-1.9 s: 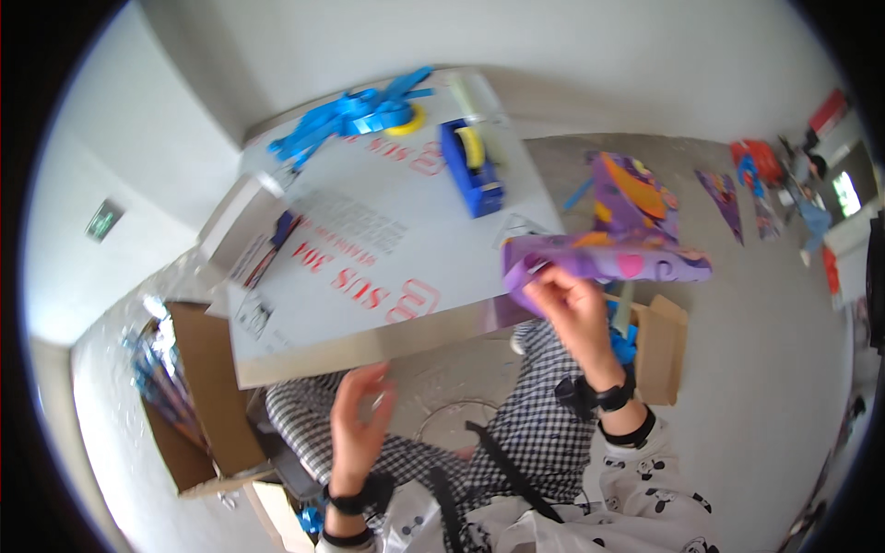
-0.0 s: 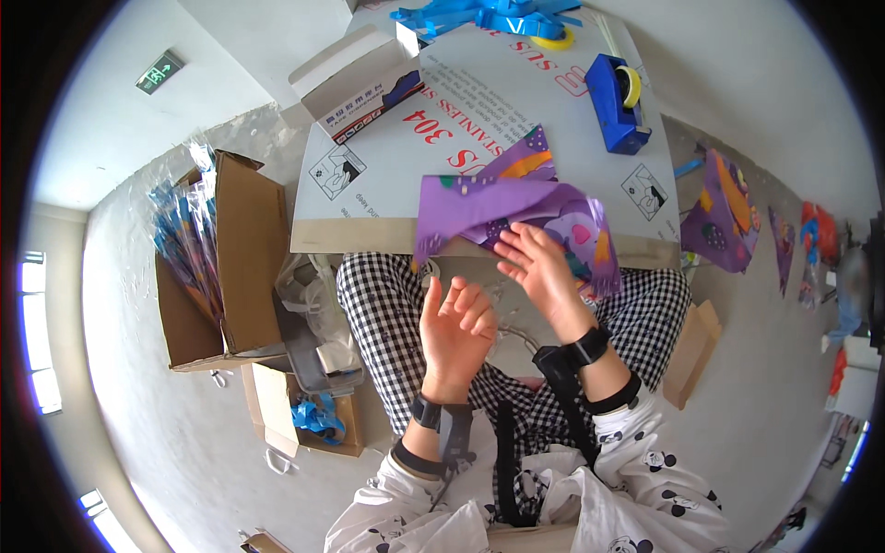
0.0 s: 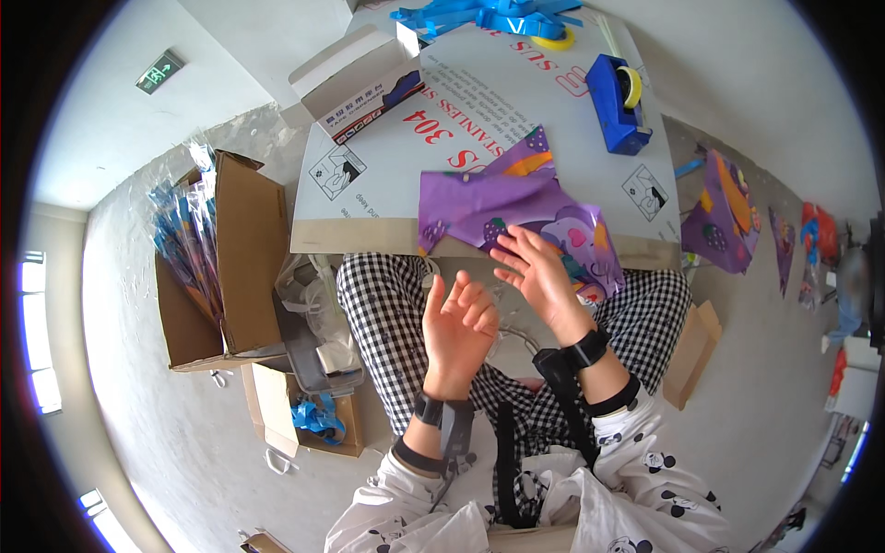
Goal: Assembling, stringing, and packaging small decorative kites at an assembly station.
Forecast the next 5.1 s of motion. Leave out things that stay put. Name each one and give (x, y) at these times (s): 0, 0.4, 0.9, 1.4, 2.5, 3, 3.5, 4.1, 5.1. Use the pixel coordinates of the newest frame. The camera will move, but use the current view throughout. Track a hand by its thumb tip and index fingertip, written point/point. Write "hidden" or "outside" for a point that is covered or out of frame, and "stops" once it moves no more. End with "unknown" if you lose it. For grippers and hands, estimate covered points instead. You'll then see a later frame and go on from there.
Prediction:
purple printed kite sail: (512, 212) (512, 212) (512, 212) (515, 214) (503, 360) (495, 350) (513, 353) (512, 344) (571, 353)
left hand: (437, 274)/(462, 273) (452, 266)/(470, 277) (409, 205)/(382, 194) (419, 198)/(416, 197) (552, 417)/(559, 394) (562, 428)/(541, 362) (488, 376)/(492, 362) (533, 382)/(525, 381) (525, 368)/(509, 373)
right hand: (526, 229)/(514, 228) (511, 305)/(508, 308) (552, 322)/(552, 319) (545, 333)/(540, 317) (504, 405)/(520, 338) (548, 375)/(543, 352) (568, 369)/(566, 349) (533, 404)/(545, 358) (640, 326)/(640, 316)

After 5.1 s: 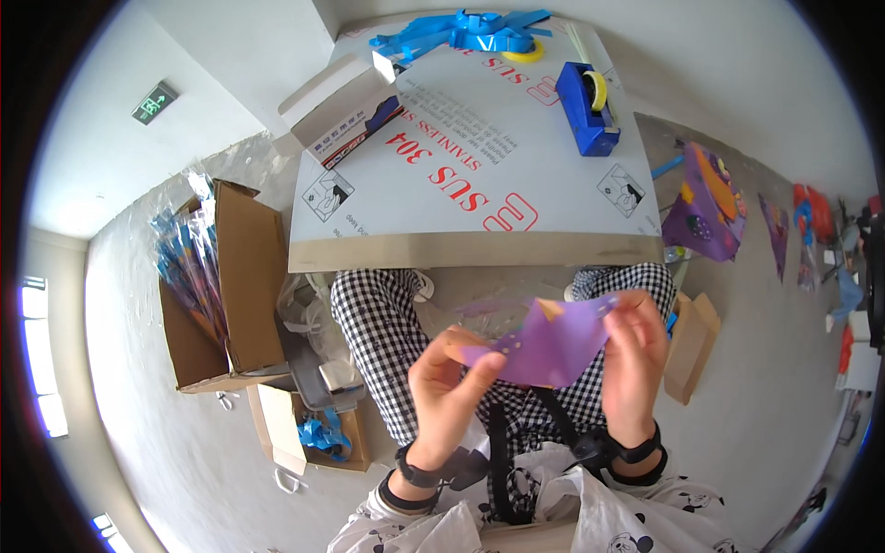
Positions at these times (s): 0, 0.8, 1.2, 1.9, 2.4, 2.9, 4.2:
purple printed kite sail: (546, 346) (502, 222) (491, 204) (498, 219) (512, 224) (500, 230) (492, 216)
left hand: (500, 359)/(486, 365) (223, 248)/(229, 264) (240, 238)/(247, 245) (261, 206)/(267, 206) (485, 271)/(449, 235) (482, 206)/(454, 171) (430, 261)/(416, 223)
right hand: (609, 314)/(608, 304) (728, 200)/(726, 201) (712, 197)/(712, 200) (697, 212)/(695, 212) (562, 232)/(564, 197) (543, 324)/(549, 289) (548, 283)/(549, 247)

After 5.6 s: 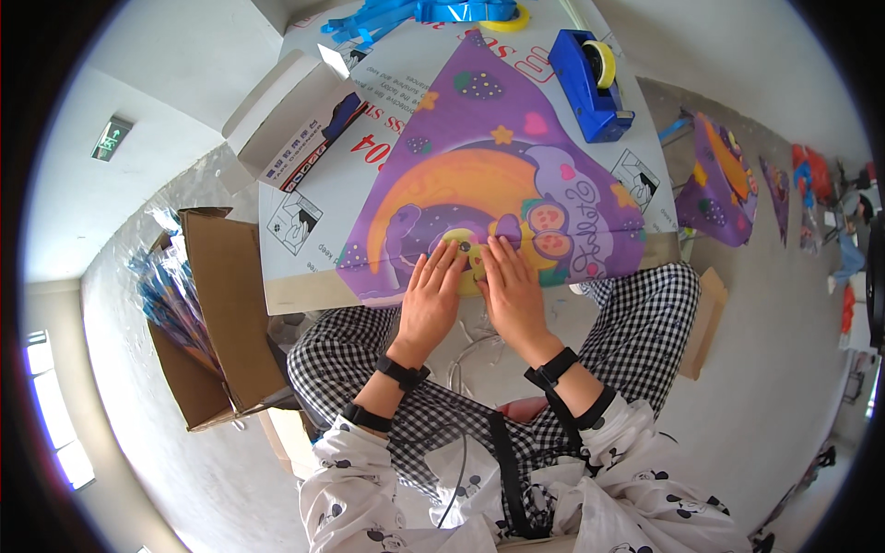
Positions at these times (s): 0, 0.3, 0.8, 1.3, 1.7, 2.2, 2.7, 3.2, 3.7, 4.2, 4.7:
purple printed kite sail: (487, 221) (486, 222) (487, 222) (482, 233) (477, 235) (469, 237) (468, 235) (465, 235) (484, 243) (482, 243) (517, 362)
left hand: (450, 287)/(466, 257) (445, 287)/(454, 251) (383, 287)/(361, 259) (384, 296)/(341, 265) (445, 304)/(450, 267) (444, 312)/(461, 272) (444, 312)/(462, 270) (339, 271)/(307, 261) (344, 304)/(327, 315) (354, 312)/(359, 311) (476, 469)/(464, 467)
right hand: (486, 280)/(488, 247) (482, 283)/(487, 247) (604, 252)/(625, 224) (614, 257)/(651, 227) (556, 266)/(559, 229) (479, 289)/(473, 259) (480, 284)/(470, 261) (483, 294)/(482, 248) (504, 311)/(497, 268) (511, 309)/(501, 268) (557, 406)/(559, 366)

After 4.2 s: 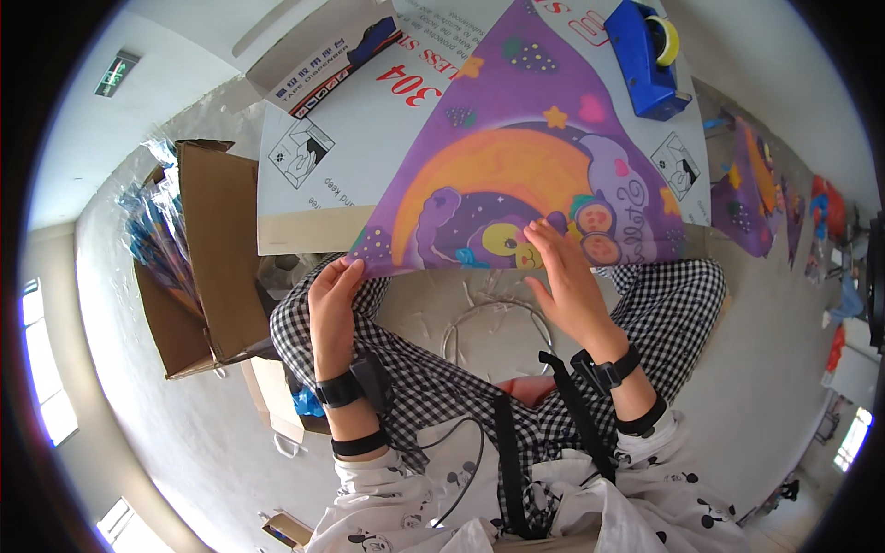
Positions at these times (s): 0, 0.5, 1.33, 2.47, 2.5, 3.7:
purple printed kite sail: (514, 200) (573, 343) (538, 407) (674, 386) (669, 384) (709, 374)
left hand: (356, 261)/(361, 260) (498, 468)/(487, 467) (624, 529)/(631, 519) (628, 521)/(646, 511) (625, 522)/(644, 510) (604, 423)/(621, 428)
right hand: (533, 279)/(532, 231) (575, 394)/(586, 351) (644, 456)/(632, 354) (817, 343)/(808, 326) (813, 340)/(803, 325) (763, 381)/(757, 347)

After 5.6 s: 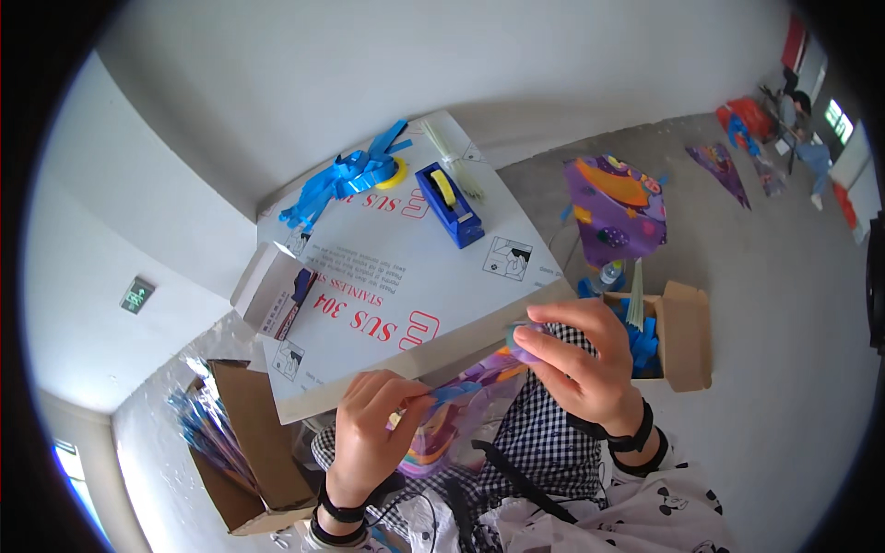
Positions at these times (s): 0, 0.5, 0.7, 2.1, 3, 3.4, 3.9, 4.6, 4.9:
purple printed kite sail: (456, 408) (454, 412) (448, 415) (562, 336) (709, 311) (652, 342) (642, 335) stops
left hand: (426, 401)/(419, 395) (461, 436)/(452, 436) (465, 445)/(456, 447) (409, 422)/(401, 411) (402, 431)/(404, 414) (389, 445)/(391, 427) (404, 441)/(403, 425) (411, 453)/(410, 437) (414, 446)/(413, 436)
right hand: (527, 351)/(521, 330) (510, 345)/(510, 337) (504, 337)/(508, 332) (661, 264)/(657, 260) (688, 386)/(692, 389) (652, 407)/(661, 405) (634, 387)/(633, 388) (655, 249)/(657, 256) (659, 247)/(662, 254)

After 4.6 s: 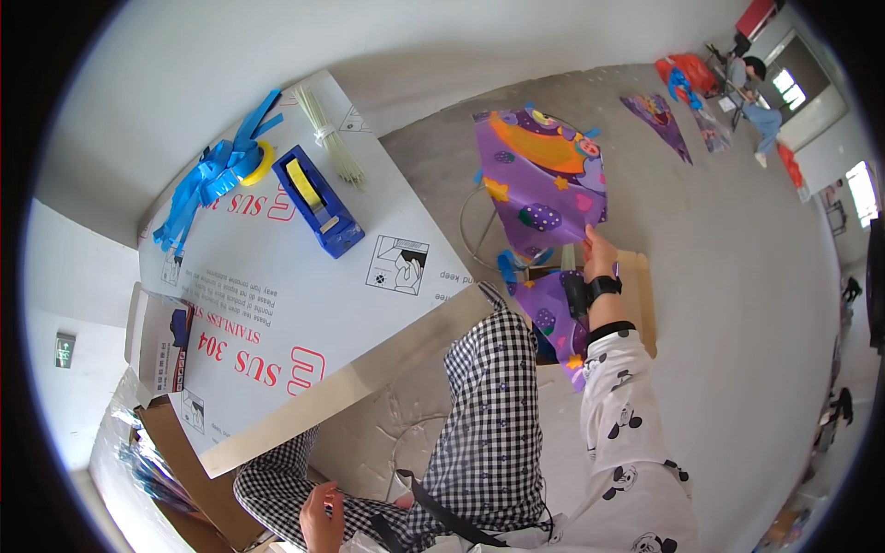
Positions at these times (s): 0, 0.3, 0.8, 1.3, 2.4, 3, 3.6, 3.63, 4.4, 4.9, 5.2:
purple printed kite sail: (542, 173) (548, 171) (548, 177) (548, 178) (364, 366) (304, 464) (304, 485) (300, 487) (273, 392) (303, 374) (298, 365)
left hand: (339, 497)/(333, 481) (339, 491)/(336, 481) (342, 492)/(340, 484) (343, 493)/(341, 485) (330, 489)/(311, 468) (312, 508)/(297, 493) (281, 508)/(275, 497) (274, 506)/(269, 496) (187, 459)/(188, 450) (234, 472)/(228, 462) (239, 467)/(232, 457)
right hand: (587, 223)/(589, 229) (593, 220)/(595, 227) (580, 230)/(582, 238) (601, 230)/(599, 235) (325, 432)/(332, 423) (318, 512)/(313, 498) (321, 489)/(317, 480) (324, 489)/(319, 480) (444, 232)/(456, 234) (368, 153)/(375, 151) (362, 143)/(367, 141)

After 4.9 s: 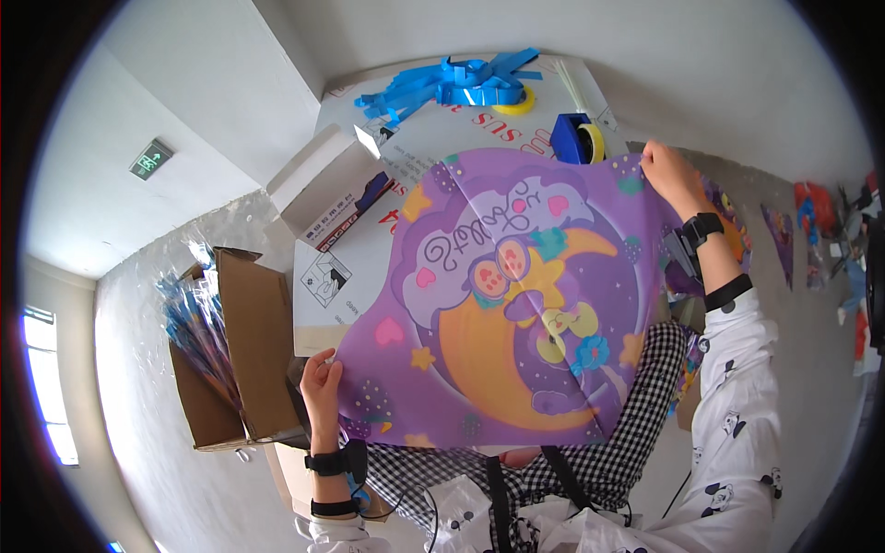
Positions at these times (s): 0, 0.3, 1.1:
purple printed kite sail: (519, 297) (517, 287) (538, 261)
left hand: (338, 363)/(334, 350) (344, 361)/(339, 347) (484, 241)/(487, 199)
right hand: (648, 158)/(650, 160) (648, 149)/(649, 149) (615, 399)/(612, 395)

